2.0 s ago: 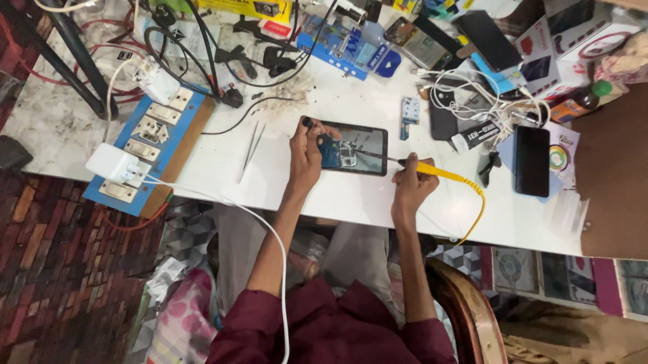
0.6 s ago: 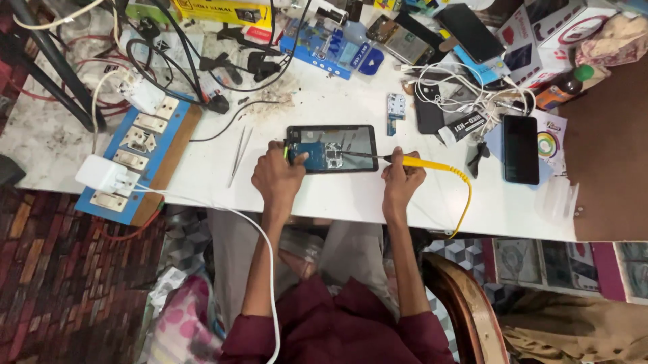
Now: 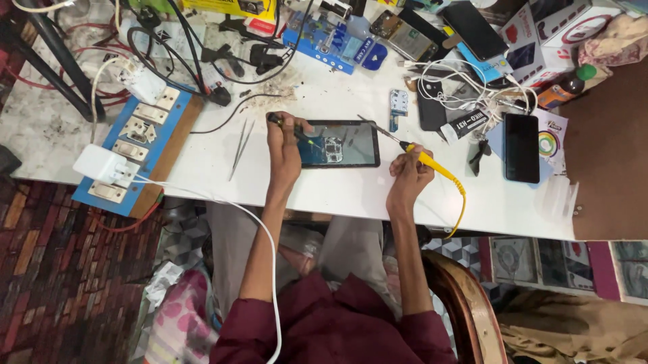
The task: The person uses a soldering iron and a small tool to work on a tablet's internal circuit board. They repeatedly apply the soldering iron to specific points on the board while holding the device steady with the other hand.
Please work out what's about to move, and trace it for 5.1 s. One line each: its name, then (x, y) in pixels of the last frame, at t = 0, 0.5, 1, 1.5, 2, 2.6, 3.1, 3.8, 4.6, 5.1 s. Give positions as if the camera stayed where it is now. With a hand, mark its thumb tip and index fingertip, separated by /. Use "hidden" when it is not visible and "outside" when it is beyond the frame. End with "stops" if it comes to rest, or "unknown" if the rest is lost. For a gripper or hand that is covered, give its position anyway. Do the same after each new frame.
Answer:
yellow soldering iron: (417, 154) (409, 158) (406, 160) (409, 162) (407, 159) (408, 160) (405, 163) stops
small black and yellow screwdriver: (286, 124) (287, 126) (288, 130) (296, 127) (291, 129) stops
left hand: (289, 116)/(295, 122) (287, 120)/(293, 119) (292, 126)/(297, 123) (297, 125)/(304, 122) (293, 125)/(300, 123) (293, 129)/(300, 125) stops
right hand: (419, 145)/(408, 150) (402, 142)/(402, 158) (399, 146)/(400, 160) (399, 148)/(399, 163) (397, 146)/(398, 161) (400, 146)/(401, 160) (396, 148)/(398, 162) stops

